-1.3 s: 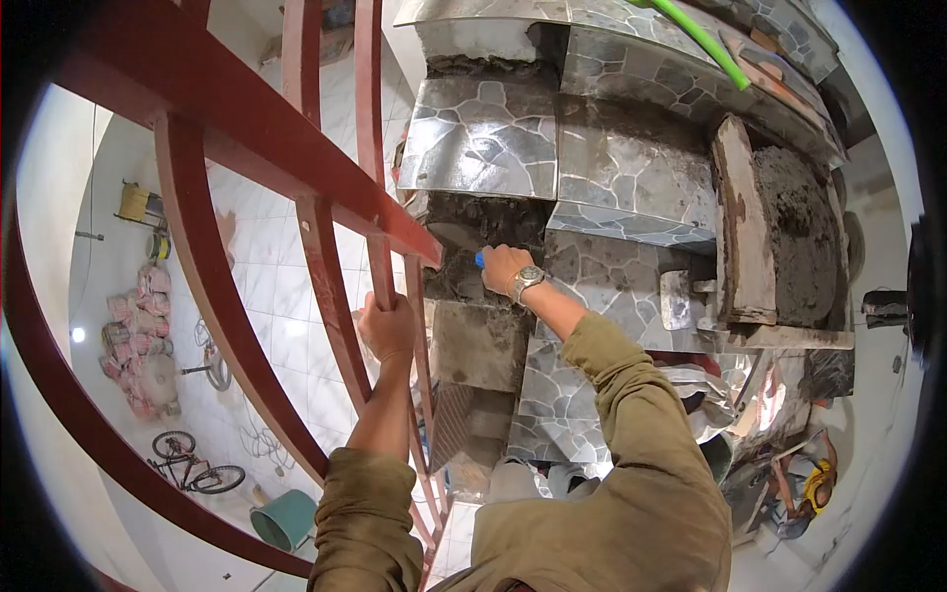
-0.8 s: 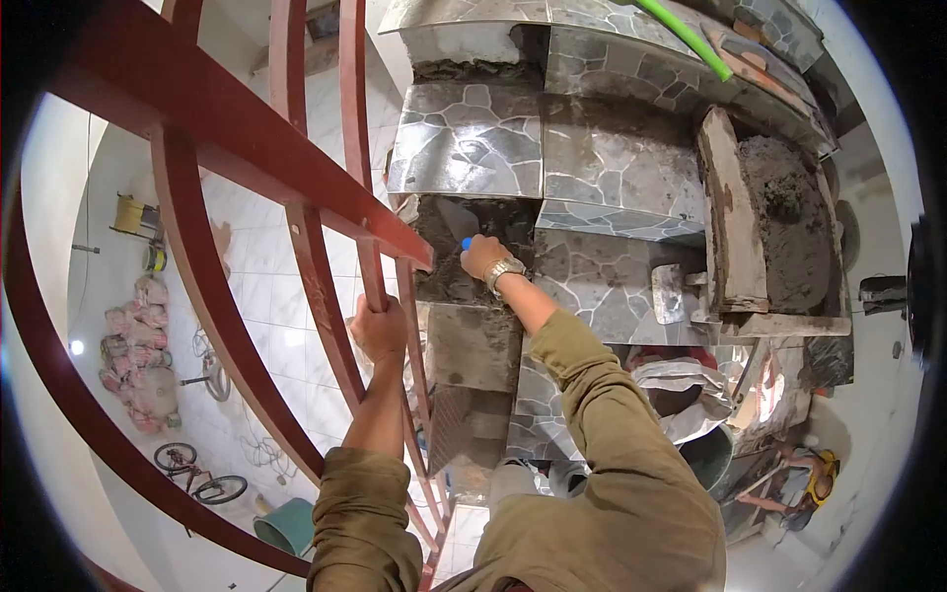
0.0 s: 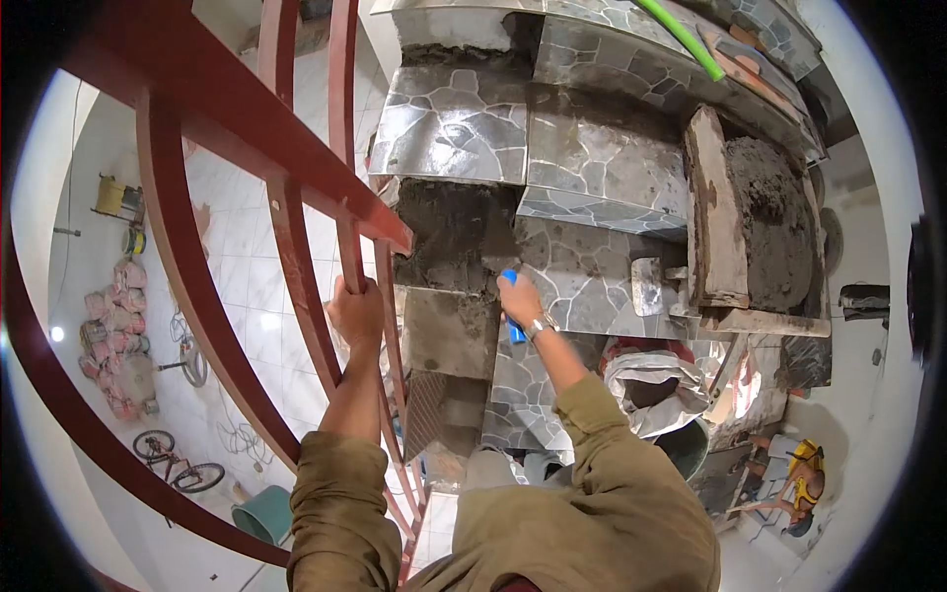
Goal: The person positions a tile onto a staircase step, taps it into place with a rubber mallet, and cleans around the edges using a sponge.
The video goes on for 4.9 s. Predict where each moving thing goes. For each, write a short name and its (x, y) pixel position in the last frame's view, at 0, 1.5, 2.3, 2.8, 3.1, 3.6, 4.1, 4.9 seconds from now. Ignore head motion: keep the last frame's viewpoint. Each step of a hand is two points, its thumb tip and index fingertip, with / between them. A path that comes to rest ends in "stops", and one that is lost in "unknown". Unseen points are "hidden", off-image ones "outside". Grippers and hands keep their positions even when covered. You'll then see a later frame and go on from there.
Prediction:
blue-handled trowel: (507, 274) (537, 321) (502, 291) (473, 321) (472, 303) (547, 357) (771, 353) (785, 294)
left hand: (361, 280)/(357, 283) (364, 277)/(357, 285) (363, 277)/(358, 286) (364, 278)/(357, 287) (364, 280)/(357, 287) (381, 273)/(365, 289) (380, 272)/(365, 287) (359, 263)/(353, 259)
right hand: (500, 281)/(507, 290) (545, 337)/(552, 323) (499, 289)/(497, 302) (470, 333)/(483, 330) (466, 314)/(479, 317) (542, 422)/(574, 386) (761, 426)/(760, 395) (738, 474)/(738, 462)

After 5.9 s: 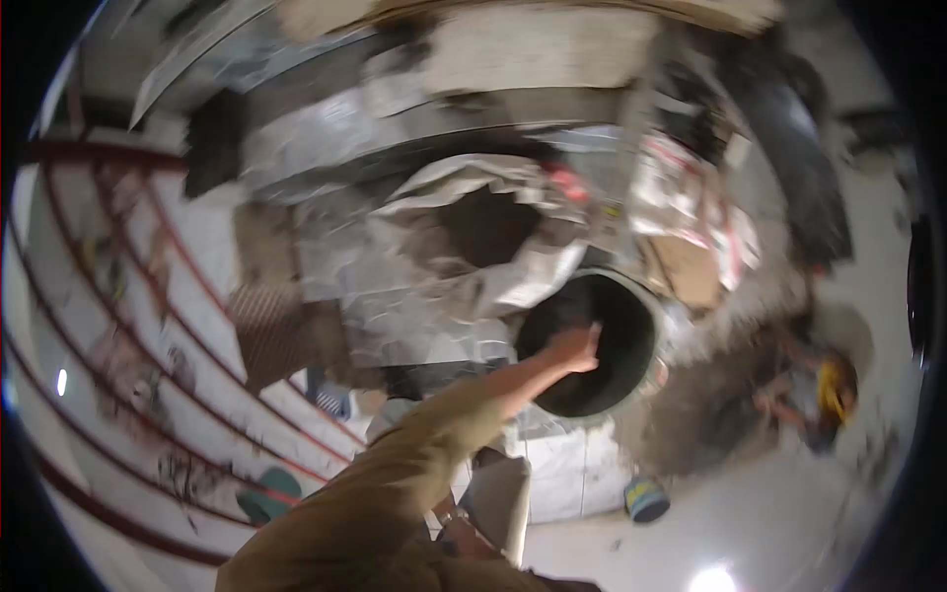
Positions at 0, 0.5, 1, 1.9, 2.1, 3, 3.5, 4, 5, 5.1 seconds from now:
small blue plastic scoop: hidden hidden hidden (244, 336) (192, 252) (171, 142) (214, 184) (337, 286) hidden hidden
left hand: (588, 359)/(596, 325) (569, 337)/(568, 330) (587, 384)/(580, 371) (226, 316)/(262, 298) (191, 248)/(209, 226) (171, 146)/(165, 144) (169, 125)/(171, 127) (335, 274)/(372, 251) (102, 223)/(83, 219) (100, 214)/(87, 217)
right hand: (531, 441)/(536, 441) (619, 461)/(622, 464) (613, 460)/(616, 463) (336, 446)/(344, 443) (264, 383)/(273, 381) (259, 347)/(266, 345) (268, 363)/(273, 361) (263, 366)/(268, 356) outside unknown

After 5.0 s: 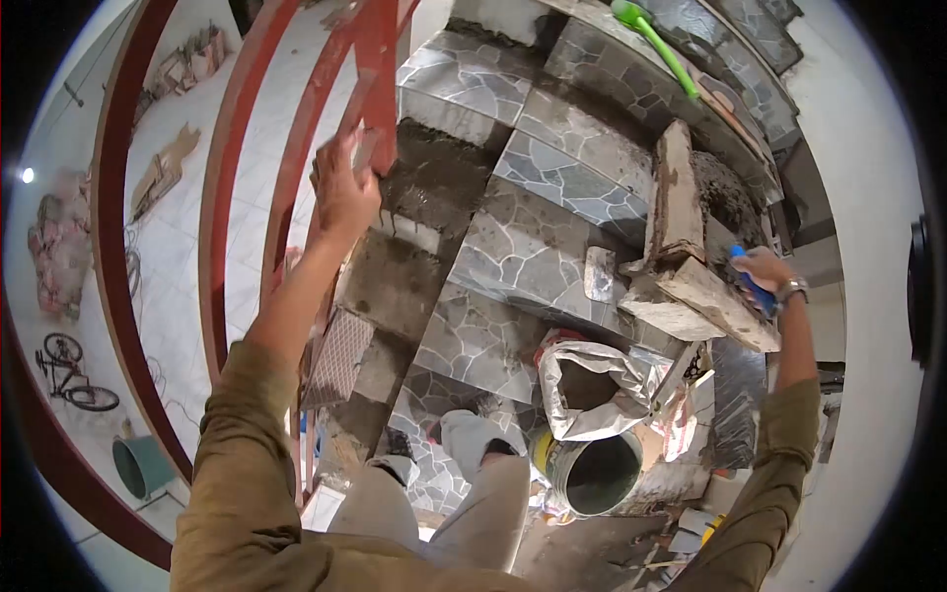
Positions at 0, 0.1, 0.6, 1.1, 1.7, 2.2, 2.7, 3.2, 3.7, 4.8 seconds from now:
blue-handled trowel: (738, 255) (773, 258) (488, 207) (467, 173) (459, 186) (442, 199) (396, 199) (543, 257) (711, 282) (724, 279)
left hand: (365, 166)/(351, 133) (360, 150)/(330, 124) (353, 140)/(345, 141) (353, 144)/(346, 146) (353, 145)/(345, 147) (354, 147)/(345, 149) (352, 147)/(341, 150) (353, 152)/(345, 153) (351, 150)/(342, 148) (337, 145)/(326, 147)
right hand: (739, 262)/(749, 275) (777, 272)/(786, 275) (492, 224)/(505, 214) (473, 183)/(481, 178) (466, 197)/(471, 191) (454, 210)/(460, 207) (417, 212)/(419, 205) (546, 279)/(550, 284) (693, 299)/(697, 296) (567, 362)/(572, 360)

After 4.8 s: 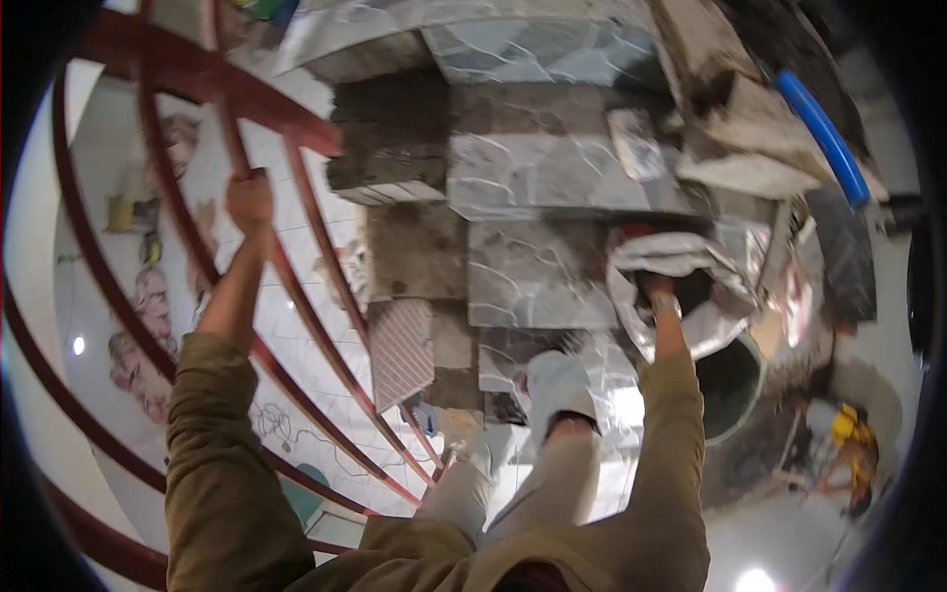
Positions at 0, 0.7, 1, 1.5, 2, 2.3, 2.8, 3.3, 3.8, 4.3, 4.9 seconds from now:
right hand: (647, 260)/(653, 256) (589, 185)/(579, 197) (373, 133)/(382, 140) (367, 114)/(367, 121) (374, 87)/(372, 89) (395, 124)/(397, 133) (396, 151)/(391, 159) (449, 136)/(453, 148) (650, 274)/(657, 269) (692, 282)/(685, 291) (418, 144)/(415, 144)

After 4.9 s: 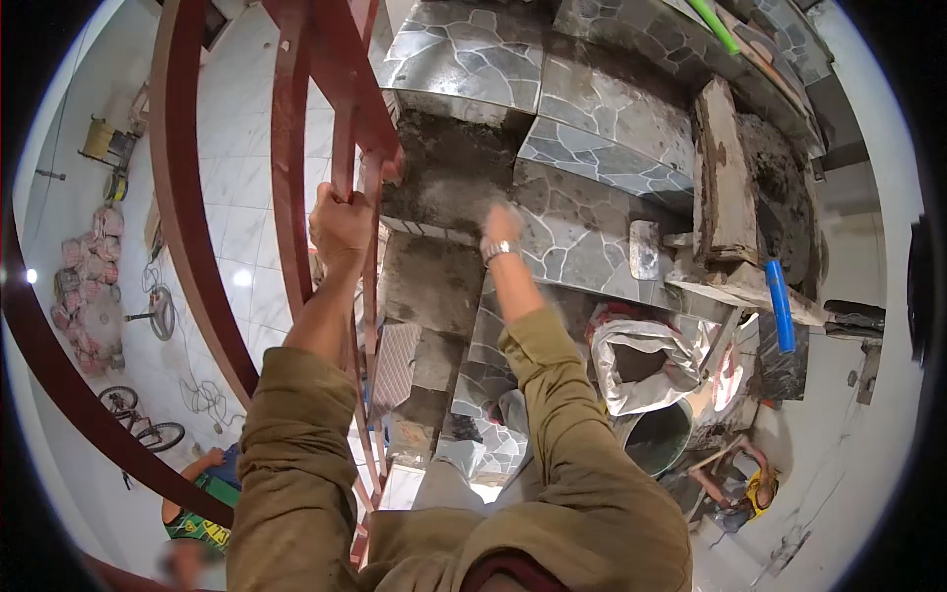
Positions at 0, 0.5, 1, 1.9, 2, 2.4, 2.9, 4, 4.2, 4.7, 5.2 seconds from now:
right hand: (489, 209)/(484, 207) (482, 180)/(477, 181) (489, 166)/(486, 170) (530, 233)/(534, 231) (611, 306)/(610, 315) (617, 349)/(623, 348) (654, 358)/(651, 368) (503, 174)/(496, 176) (474, 215)/(476, 225) (442, 232)/(433, 237) (475, 203)/(478, 202)

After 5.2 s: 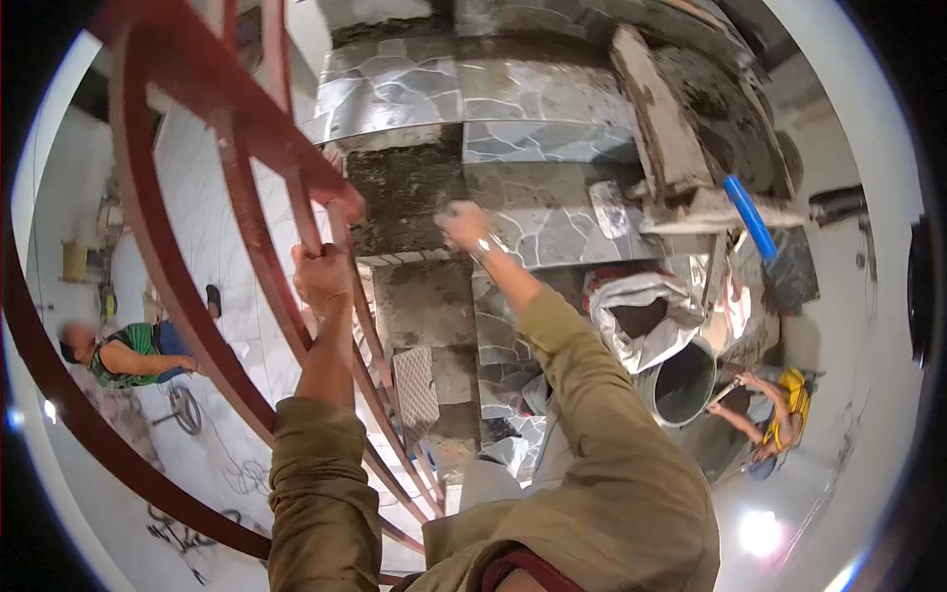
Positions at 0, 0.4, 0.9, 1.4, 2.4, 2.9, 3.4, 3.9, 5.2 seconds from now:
small blue plastic scoop: hidden hidden hidden hidden (693, 392) (540, 356) (447, 219) (385, 200) (387, 193)
left hand: (324, 247)/(316, 253) (317, 240)/(311, 251) (339, 245)/(306, 244) (671, 385)/(676, 370) (698, 388)/(697, 387) (549, 331)/(551, 330) (471, 216)/(451, 201) (398, 194)/(397, 188) (402, 179)/(385, 181)
right hand: (435, 220)/(439, 217) (476, 340)/(476, 330) (627, 365)/(631, 355) (580, 466)/(574, 465) (581, 463)/(575, 464) (526, 432)/(524, 426) (458, 417)/(458, 415) (455, 396)/(454, 395) (444, 415)/(444, 410)

